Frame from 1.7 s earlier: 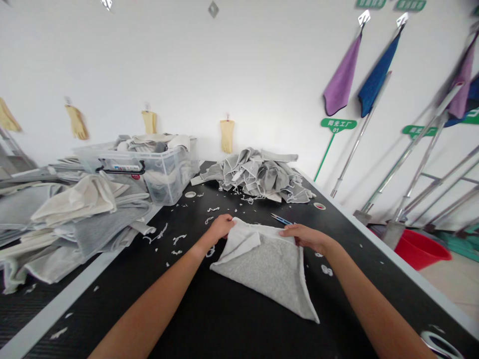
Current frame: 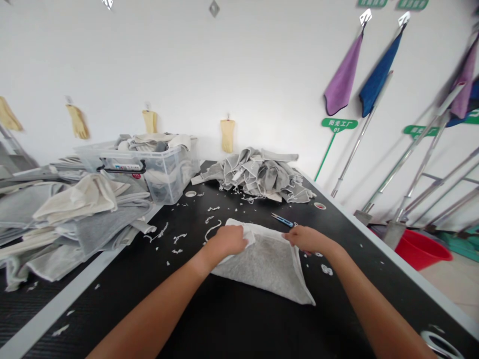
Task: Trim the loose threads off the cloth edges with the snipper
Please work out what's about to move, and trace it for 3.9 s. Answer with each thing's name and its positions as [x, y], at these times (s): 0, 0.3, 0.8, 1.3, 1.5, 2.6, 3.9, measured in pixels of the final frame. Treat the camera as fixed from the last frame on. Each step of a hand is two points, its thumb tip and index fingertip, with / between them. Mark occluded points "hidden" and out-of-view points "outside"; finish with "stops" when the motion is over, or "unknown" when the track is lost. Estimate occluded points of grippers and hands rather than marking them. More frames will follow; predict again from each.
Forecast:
light grey cloth with white edging: [263, 261] [268, 261] [264, 261] [260, 254] [265, 255] [258, 252] [260, 247]
left hand: [247, 240]/[241, 238] [249, 250]/[244, 236] [235, 234]/[236, 234] [228, 227]/[230, 226] [243, 230]/[246, 228] [252, 240]/[245, 226] [293, 299]/[284, 259]
right hand: [283, 235]/[294, 247] [279, 258]/[299, 266] [299, 255]/[307, 263] [291, 241]/[293, 245] [290, 241]/[291, 240] [259, 240]/[259, 230] [294, 254]/[295, 256]

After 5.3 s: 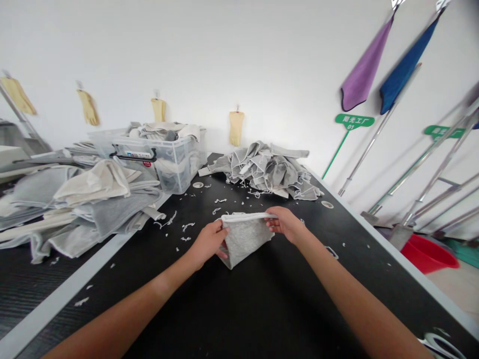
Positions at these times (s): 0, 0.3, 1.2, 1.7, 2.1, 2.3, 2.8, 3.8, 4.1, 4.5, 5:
light grey cloth with white edging: [245, 237] [237, 238] [236, 229] [235, 234] [231, 237] [230, 237] [234, 236] [259, 209] [246, 198] [264, 208] [264, 216]
left hand: [232, 229]/[234, 228] [220, 236]/[219, 242] [239, 254]/[246, 247] [233, 242]/[238, 237] [225, 238]/[220, 226] [222, 237]/[220, 227] [222, 240]/[226, 231] [250, 184]/[250, 188] [242, 168]/[245, 166] [261, 218]/[269, 218] [256, 207]/[253, 209]
right hand: [266, 212]/[267, 212] [251, 212]/[254, 209] [252, 221]/[250, 221] [236, 218]/[232, 208] [237, 218]/[236, 216] [237, 219]/[237, 218] [244, 223]/[247, 224] [260, 197]/[257, 182] [248, 207]/[243, 199] [254, 192]/[247, 196] [261, 198]/[254, 192]

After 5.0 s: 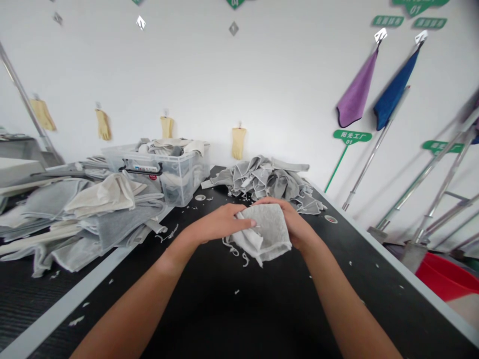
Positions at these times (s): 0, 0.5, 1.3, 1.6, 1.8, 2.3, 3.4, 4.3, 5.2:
light grey cloth with white edging: [265, 231] [219, 195] [108, 163] [119, 180] [126, 190] hidden [117, 191] stops
left hand: [257, 222]/[254, 224] [212, 191]/[214, 193] [98, 168]/[100, 166] unknown
right hand: [262, 212]/[255, 207] [258, 241]/[258, 242] [246, 245]/[253, 254] [247, 245]/[253, 254] [246, 245]/[253, 253] [247, 245]/[253, 253] [246, 237]/[253, 246] [263, 191]/[263, 190] [260, 184]/[260, 182]

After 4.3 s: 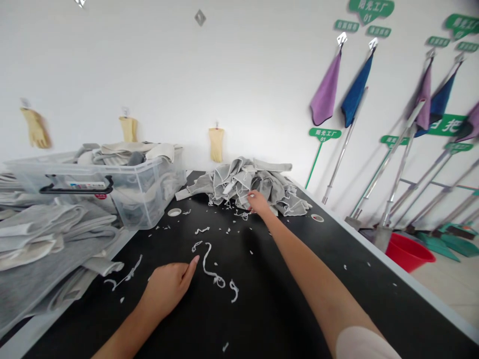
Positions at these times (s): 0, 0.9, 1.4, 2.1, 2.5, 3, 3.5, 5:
grey cloth with loose white threads: hidden hidden [231, 177] [245, 277] [247, 278] [245, 278] [245, 278] [255, 273]
left hand: [199, 261]/[182, 285] [200, 260]/[184, 286] [200, 261]/[187, 286] [198, 266]/[186, 286] [199, 266]/[186, 287] [200, 268]/[187, 288] [201, 269]/[186, 290] [258, 236]/[256, 237]
right hand: [248, 198]/[248, 195] [244, 190]/[243, 187] [248, 149]/[243, 144] [279, 276]/[277, 274] [284, 279]/[282, 271] [278, 278]/[277, 279] [278, 278]/[274, 275] [264, 241]/[264, 248]

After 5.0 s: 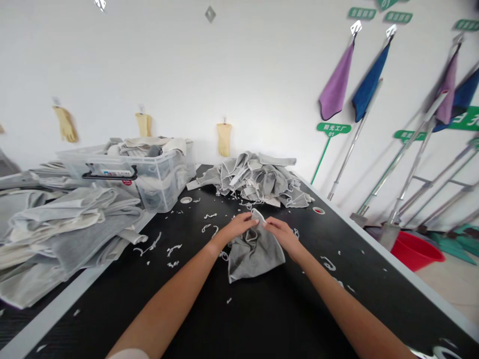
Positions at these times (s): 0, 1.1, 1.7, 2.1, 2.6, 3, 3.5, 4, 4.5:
left hand: [259, 220]/[258, 222] [246, 212]/[246, 216] [241, 212]/[243, 211] [250, 216]/[255, 221] [256, 217]/[260, 225] [256, 219]/[260, 225] [248, 212]/[250, 213] [250, 206]/[253, 209] [251, 205]/[254, 207]
right hand: [264, 224]/[263, 230] [267, 229]/[271, 236] [270, 225]/[271, 232] [269, 222]/[271, 230] [261, 231]/[262, 237] [256, 237]/[260, 243] [262, 231]/[267, 238] [285, 228]/[289, 225] [285, 230]/[287, 230]

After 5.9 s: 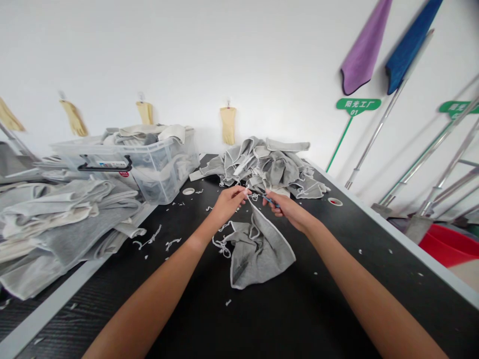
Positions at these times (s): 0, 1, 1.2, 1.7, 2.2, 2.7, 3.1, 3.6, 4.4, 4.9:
blue thread snipper: [270, 200] [257, 198] stops
right hand: [266, 191]/[266, 204] [259, 199]/[263, 209] stops

